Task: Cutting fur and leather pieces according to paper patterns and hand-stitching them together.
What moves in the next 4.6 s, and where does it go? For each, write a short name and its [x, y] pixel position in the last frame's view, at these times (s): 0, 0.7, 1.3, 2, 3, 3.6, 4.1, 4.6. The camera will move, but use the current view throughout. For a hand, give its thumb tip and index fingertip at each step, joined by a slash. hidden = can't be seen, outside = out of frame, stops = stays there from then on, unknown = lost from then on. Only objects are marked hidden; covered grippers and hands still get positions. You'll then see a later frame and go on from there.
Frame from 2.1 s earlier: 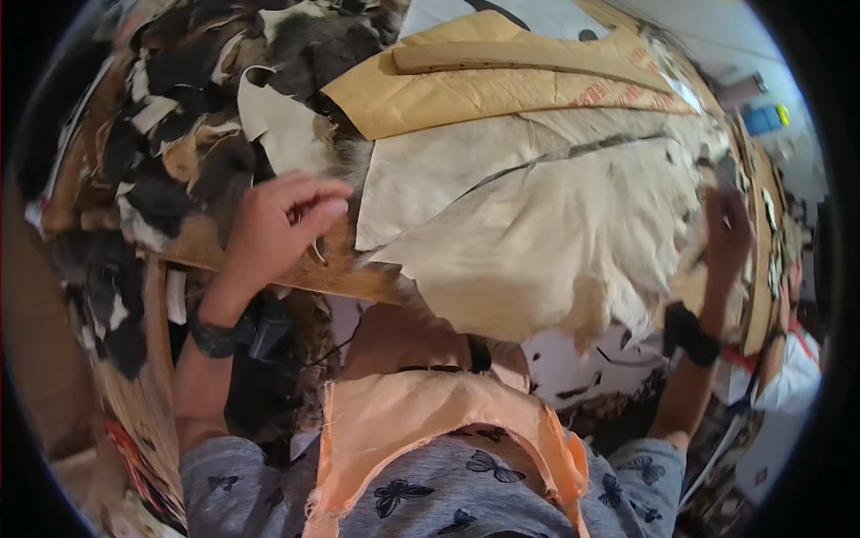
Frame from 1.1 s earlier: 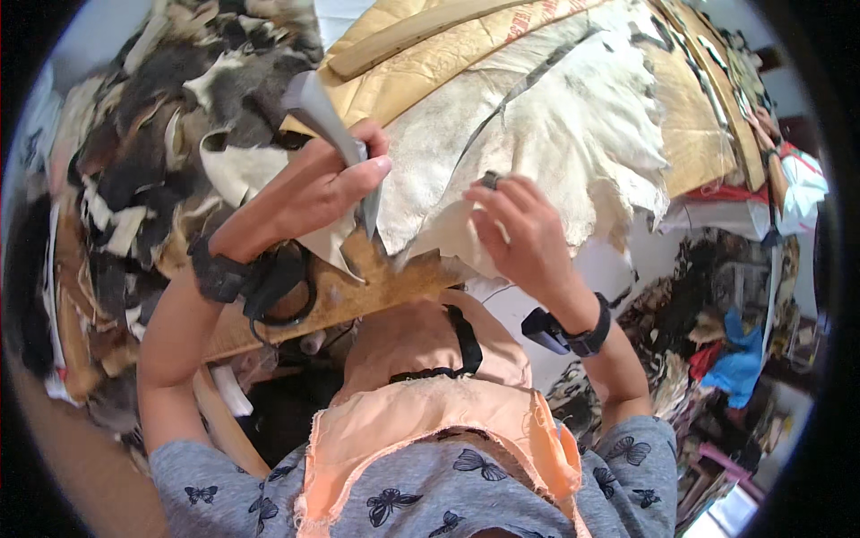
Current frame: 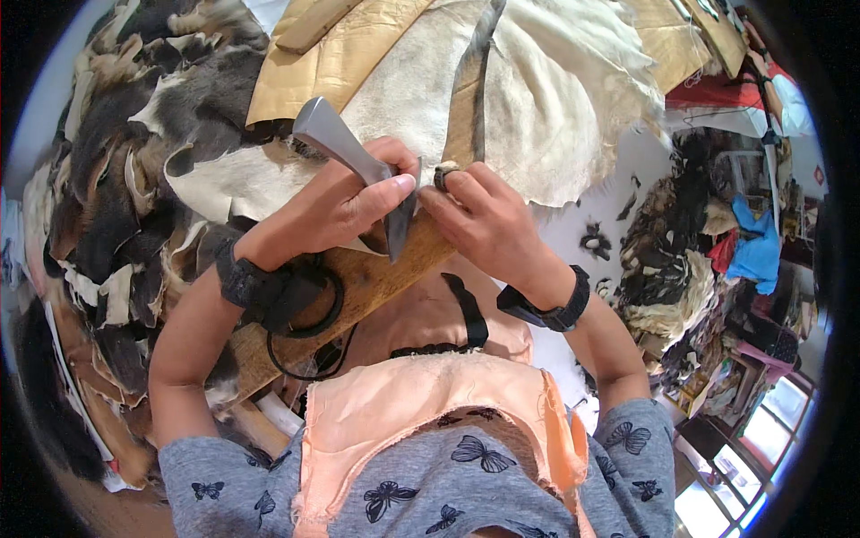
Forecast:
silver wide-bladed fur knife: [363, 164] [368, 172] [369, 214] [367, 196] [374, 172] [387, 120] [395, 92] [403, 68]
cream pelt panel with straight edge: [410, 94] [409, 89] [408, 92] [406, 94] [408, 89] [416, 68] [422, 50] [443, 33]
thin strip of pelt: hidden hidden hidden hidden hidden [449, 142] [471, 119] [486, 115]
left hand: [403, 183]/[405, 184] [423, 195]/[405, 192] [426, 246]/[402, 211] [426, 250]/[401, 205] [432, 226]/[411, 181] [437, 171]/[421, 135] [446, 136]/[427, 110] [453, 97]/[437, 91]
right hand: [448, 217]/[435, 193] [450, 223]/[436, 201] [441, 214]/[435, 194] [441, 203]/[440, 189] [451, 205]/[445, 186] [447, 189]/[444, 175] [461, 170]/[456, 151] [497, 175]/[492, 154]

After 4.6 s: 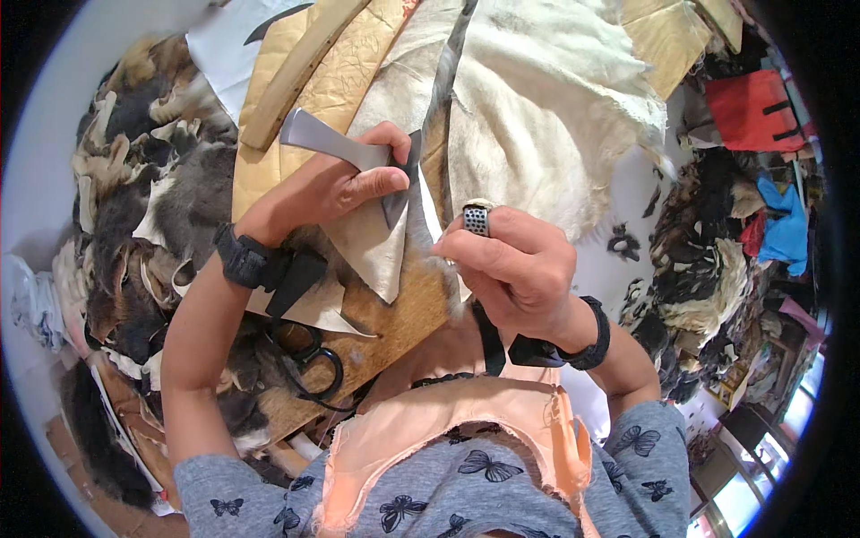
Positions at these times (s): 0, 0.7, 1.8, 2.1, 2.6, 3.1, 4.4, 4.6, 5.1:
silver wide-bladed fur knife: [357, 153] [579, 140] [518, 9] [520, 15] outside outside outside outside outside
cream pelt with ragged edge: [544, 108] [544, 108] [524, 133] [508, 150] [568, 49] stops
cream pelt panel with straight edge: [403, 87] [376, 162] [376, 162] [376, 162] [376, 162] [376, 162] hidden hidden hidden
flat wooden ruler: [312, 54] [312, 54] [312, 54] [312, 54] [312, 54] [348, 35] outside outside outside
white and tan paper pattern: [309, 87] [309, 87] [309, 87] [309, 87] [309, 87] [332, 69] [383, 68] [391, 74] [364, 78]
thin strip of pelt: [430, 215] [630, 252] hidden hidden hidden hidden hidden hidden hidden
left hand: [410, 179]/[401, 165] [560, 187]/[534, 167] [456, 282]/[443, 294] [406, 291]/[401, 300] [303, 295]/[296, 295] [245, 201]/[229, 188] [372, 301]/[378, 272] [373, 298]/[380, 270] [376, 262]/[363, 254]
right hand: [461, 259]/[445, 251] [592, 180]/[574, 112] [526, 19]/outside [528, 24]/[498, 3] outside outside unknown

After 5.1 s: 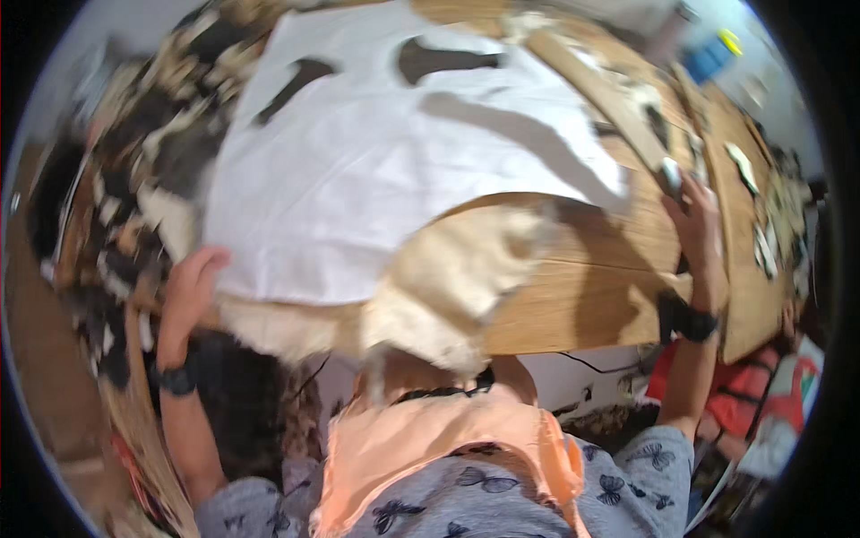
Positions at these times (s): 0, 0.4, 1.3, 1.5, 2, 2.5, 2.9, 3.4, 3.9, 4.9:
silver wide-bladed fur knife: [675, 182] [694, 192] [645, 181] [650, 180] [666, 204] stops
flat wooden ruler: [618, 114] [679, 174] [687, 181] [687, 181] [687, 181] [687, 181] [687, 181] [671, 174] [688, 178] [688, 178]
white and tan paper pattern: [383, 155] [383, 155] [378, 125] [370, 131] [364, 133] [371, 128] [374, 106] [371, 116] [364, 104] [362, 108]
sewing needle with thread: hidden hidden hidden hidden [578, 132] [587, 137] [683, 228] [704, 257] [713, 248] [710, 268]
left hand: [216, 264]/[222, 254] [500, 184]/[496, 105] [528, 135]/[521, 158] [506, 123]/[515, 148] [496, 146]/[501, 162] [519, 185]/[506, 201] [507, 176]/[492, 196] [501, 185]/[487, 201] [503, 176]/[488, 194] [486, 180]/[473, 197]
right hand: [668, 198]/[679, 167] [682, 198]/[691, 184] [638, 191]/[642, 184] [637, 167]/[642, 155] [584, 132]/[588, 137] [588, 132]/[599, 141] [681, 233]/[687, 231] [702, 260]/[715, 232] [710, 241]/[743, 219] [719, 262]/[719, 262]

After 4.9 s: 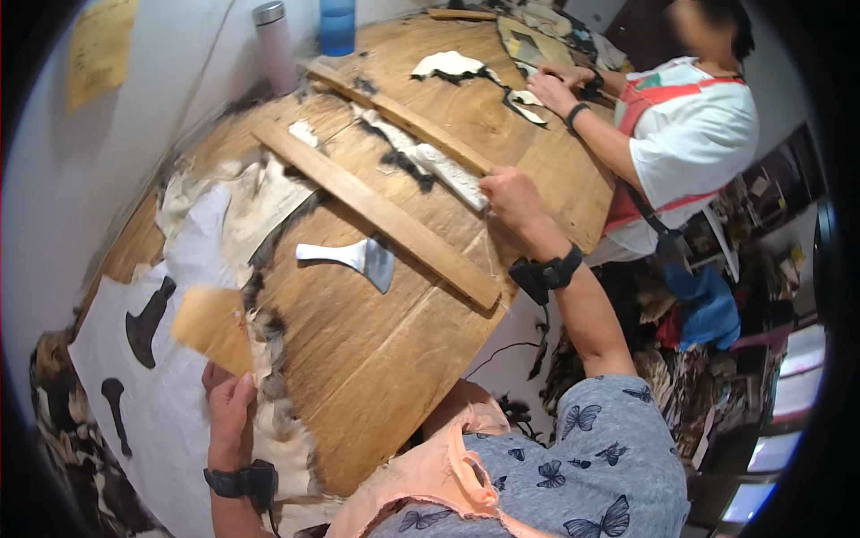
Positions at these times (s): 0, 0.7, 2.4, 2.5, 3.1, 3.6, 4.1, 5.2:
cream pelt with ragged edge: [285, 444] [285, 444] [285, 444] [285, 444] [285, 444] [285, 444] [285, 444] [263, 465]
white and tan paper pattern: [161, 377] [180, 364] [188, 464] [188, 464] [188, 464] [186, 407] [141, 332] [157, 345]
thin strip of pelt: hidden hidden outside outside [127, 532] hidden hidden hidden
sewing needle with thread: [484, 204] [493, 242] [267, 261] [273, 257] [359, 221] [289, 326] [295, 444] [192, 395]
left hand: [245, 377]/[252, 394] [271, 380]/[262, 349] outside outside [143, 537]/[120, 528] outside [67, 435]/[62, 421] [196, 443]/[193, 433]
right hand: [486, 190]/[487, 188] [503, 233]/[499, 231] [274, 261]/[268, 260] [282, 255]/[275, 254] [394, 194]/[383, 189] [288, 317]/[287, 312] [298, 441]/[292, 442] [190, 388]/[187, 391]

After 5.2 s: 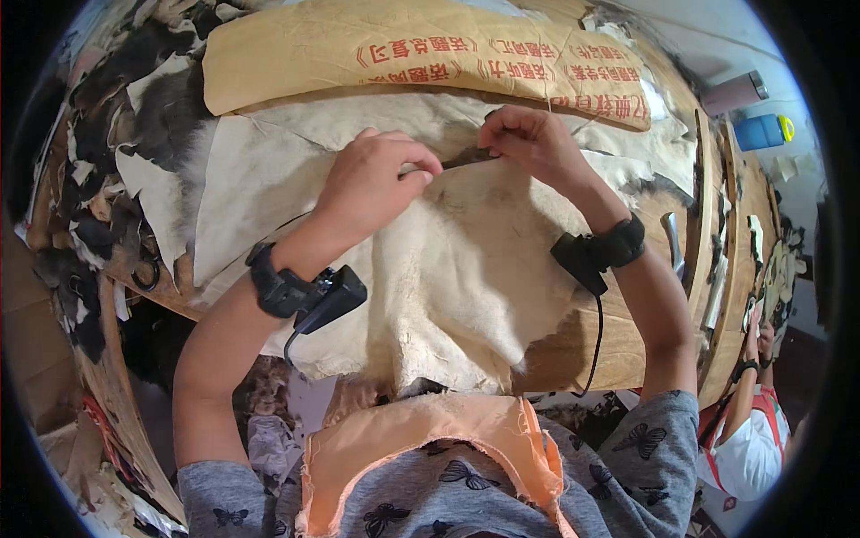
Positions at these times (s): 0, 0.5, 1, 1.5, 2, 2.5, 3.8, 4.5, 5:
cream pelt with ragged edge: [450, 276] [440, 271] [440, 275] [447, 274] [436, 278] [420, 282] [417, 269] [437, 271] [435, 271]
sewing needle with thread: [481, 145] [466, 157] [469, 156] [436, 163] [417, 170] [409, 171] [406, 158] [418, 161] [415, 161]
left hand: [419, 177]/[426, 166] [390, 160]/[386, 147] [402, 188]/[400, 163] [407, 181]/[404, 173] [397, 182]/[398, 178] [386, 180]/[387, 175] [385, 166]/[388, 156] [395, 171]/[400, 165] [394, 170]/[398, 164]
right hand: [493, 140]/[481, 136] [474, 164]/[476, 148] [478, 162]/[482, 149] [447, 166]/[444, 151] [430, 178]/[424, 159] [421, 177]/[421, 165] [415, 164]/[416, 156] [433, 150]/[425, 141] [434, 144]/[430, 142]

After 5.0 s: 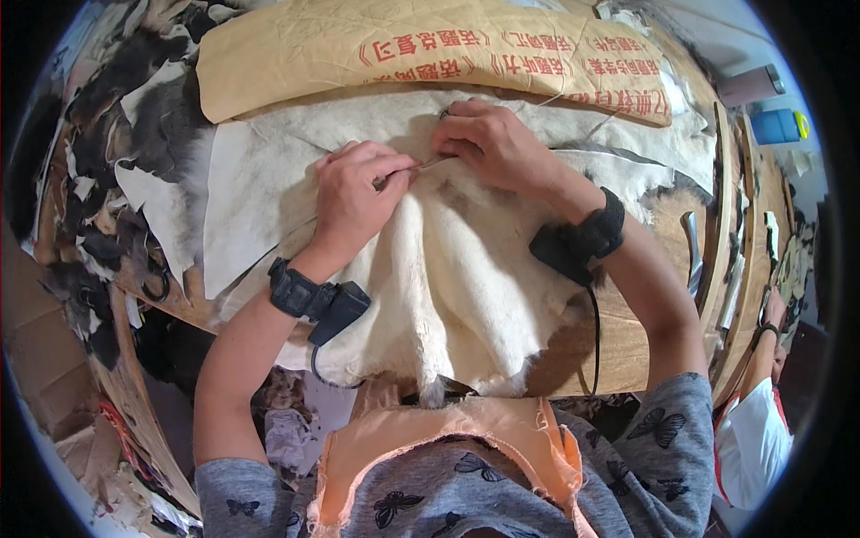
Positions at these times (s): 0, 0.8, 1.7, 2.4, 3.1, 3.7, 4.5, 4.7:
sewing needle with thread: [427, 163] [407, 163] [577, 238] [704, 207] [526, 222] [524, 220] [482, 268] [489, 284]
left hand: [405, 173]/[409, 167] [400, 175]/[406, 169] [416, 173]/[425, 159] [409, 174]/[423, 158] [412, 178]/[426, 160] [406, 175]/[421, 159] [414, 177]/[429, 161] [412, 179]/[429, 162]
right hand: [447, 145]/[442, 143] [432, 178]/[421, 147] [603, 181]/[596, 170] [712, 227]/[710, 209] [536, 218]/[547, 216] [526, 230]/[543, 218] [509, 299]/[500, 299] [523, 309]/[515, 309]

